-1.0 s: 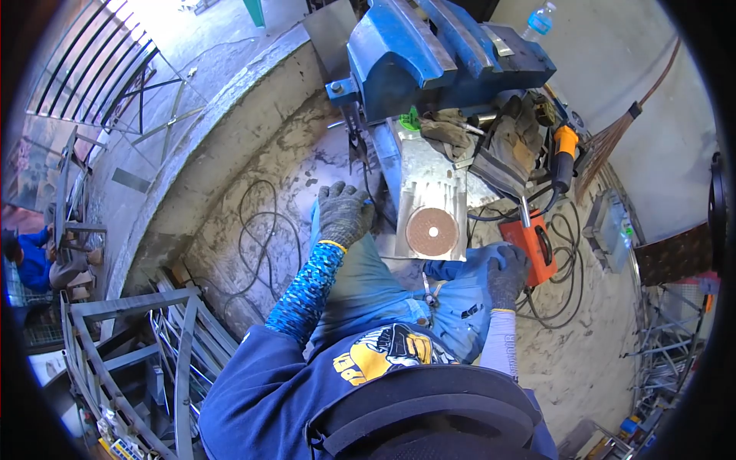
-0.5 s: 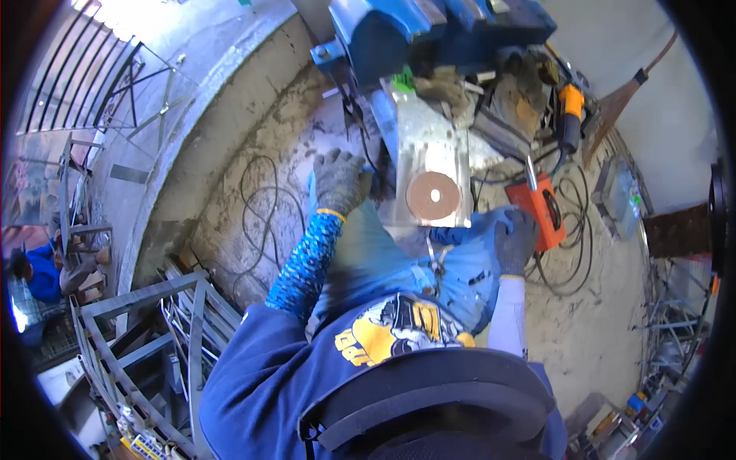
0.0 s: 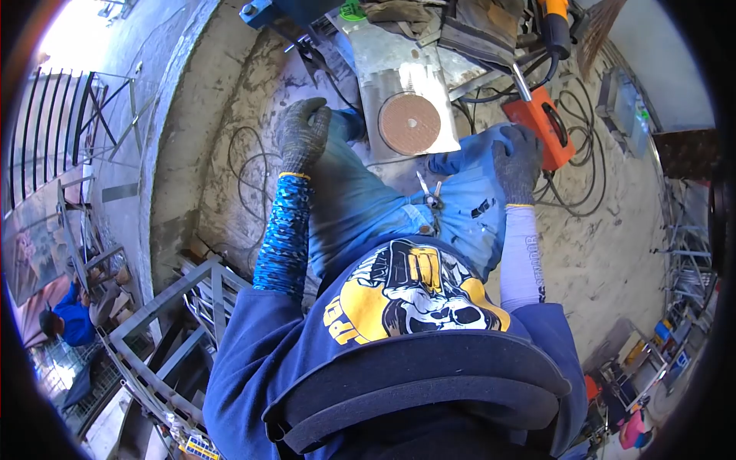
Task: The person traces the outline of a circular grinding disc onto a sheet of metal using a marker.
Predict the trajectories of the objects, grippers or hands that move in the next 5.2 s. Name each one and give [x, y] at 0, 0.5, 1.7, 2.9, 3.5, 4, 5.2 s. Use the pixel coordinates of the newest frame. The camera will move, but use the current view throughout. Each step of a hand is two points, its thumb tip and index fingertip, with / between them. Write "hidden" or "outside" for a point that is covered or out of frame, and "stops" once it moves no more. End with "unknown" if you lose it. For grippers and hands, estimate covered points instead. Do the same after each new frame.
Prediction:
white marker pen: hidden hidden hidden hidden hidden [425, 172] [569, 151]
left hand: [327, 112]/[321, 104] [350, 112]/[345, 101] [367, 125]/[370, 118] [318, 117]/[311, 105] [316, 118]/[311, 110] [386, 185]/[391, 158] [293, 144]/[297, 144]
right hand: [499, 143]/[505, 131] [500, 144]/[507, 131] [502, 146]/[511, 136] [409, 9]/outside outside [435, 184]/[422, 170] [585, 152]/[566, 157]

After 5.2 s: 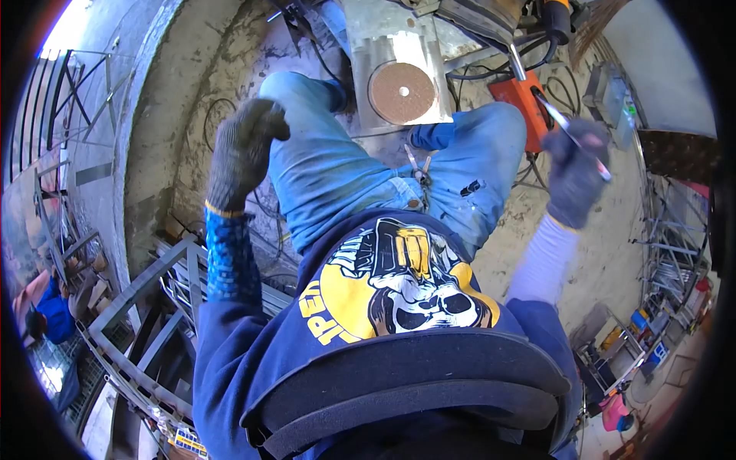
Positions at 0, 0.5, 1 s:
white marker pen: [572, 133] [487, 105] [469, 93]
left hand: [278, 109]/[281, 110] [346, 76]/[347, 73] [368, 80]/[366, 86]
right hand: [589, 137]/[569, 139] [463, 108]/[470, 88] [447, 100]/[452, 76]

